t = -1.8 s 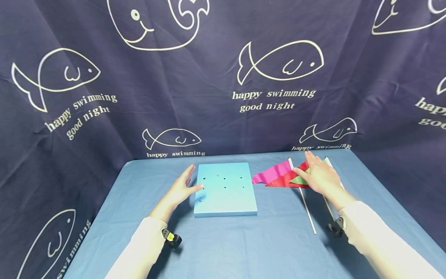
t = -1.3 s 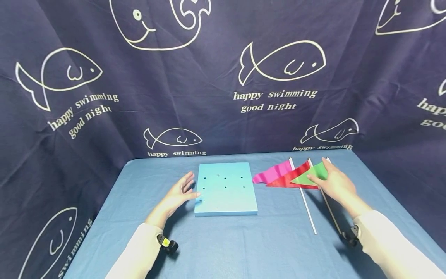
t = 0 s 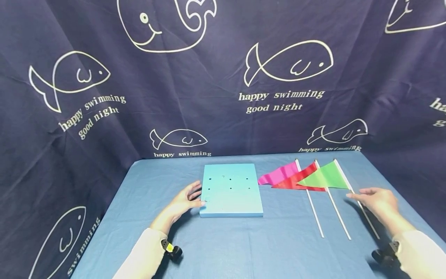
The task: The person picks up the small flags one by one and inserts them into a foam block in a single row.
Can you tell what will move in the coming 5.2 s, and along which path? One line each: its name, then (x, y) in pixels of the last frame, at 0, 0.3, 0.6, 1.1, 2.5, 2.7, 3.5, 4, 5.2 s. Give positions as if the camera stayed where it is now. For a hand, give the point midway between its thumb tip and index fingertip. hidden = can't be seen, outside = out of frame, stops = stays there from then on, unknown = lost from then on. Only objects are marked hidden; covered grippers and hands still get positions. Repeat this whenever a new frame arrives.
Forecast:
green triangular flag on white stick: (329, 177) (329, 177) (329, 177) (328, 175) (316, 174) (314, 170) (301, 151) (294, 143) (274, 124)
right hand: (361, 194) (360, 198) (361, 200) (362, 203) (360, 198) unknown

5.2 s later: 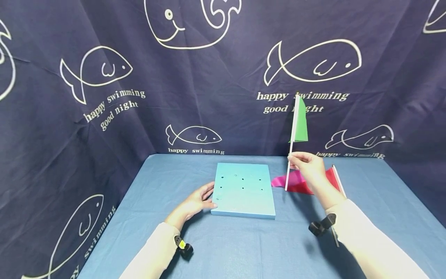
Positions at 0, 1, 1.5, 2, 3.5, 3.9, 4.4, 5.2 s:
green triangular flag on white stick: (300, 126) (285, 123) (269, 121) (265, 118) (245, 122) (241, 125) (238, 128) (234, 130)
right hand: (293, 156) (275, 154) (260, 151) (252, 149) (233, 153) (229, 157) (228, 160) (225, 162)

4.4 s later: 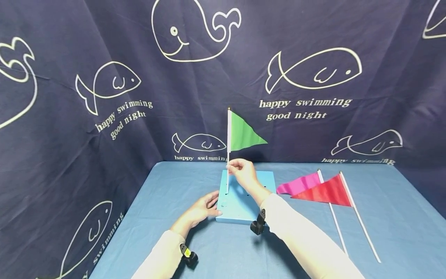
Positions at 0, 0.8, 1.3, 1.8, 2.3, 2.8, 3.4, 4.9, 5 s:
right hand: (231, 166) (229, 168) (228, 170) (228, 169) (228, 169) (227, 170) (236, 169) (267, 168) (269, 169)

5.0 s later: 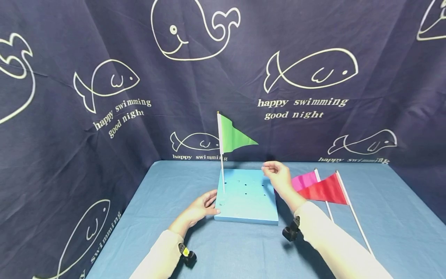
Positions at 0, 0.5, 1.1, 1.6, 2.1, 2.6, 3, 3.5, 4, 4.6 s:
right hand: (267, 167) (278, 169) (294, 168) (308, 170) (323, 178) (333, 184) (345, 193) (355, 201) (358, 207) (360, 208)

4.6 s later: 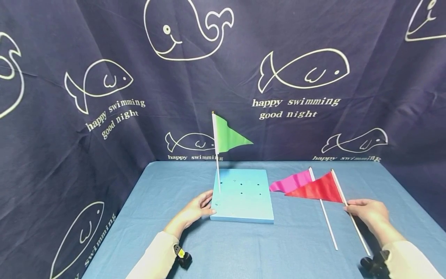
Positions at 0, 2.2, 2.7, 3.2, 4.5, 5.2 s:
red triangular flag on white stick: (325, 190) hidden hidden (300, 154) (269, 131) (258, 132)

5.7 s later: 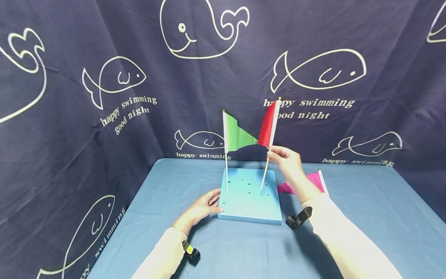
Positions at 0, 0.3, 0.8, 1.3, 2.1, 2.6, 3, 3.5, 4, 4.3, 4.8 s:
red triangular flag on white stick: (268, 129) (256, 134) (249, 137) (248, 137) (247, 138) (245, 139) stops
right hand: (273, 151) (265, 153) (259, 157) (257, 157) (256, 157) (255, 158) (254, 160) (254, 162) (254, 164) (255, 164) (261, 164)

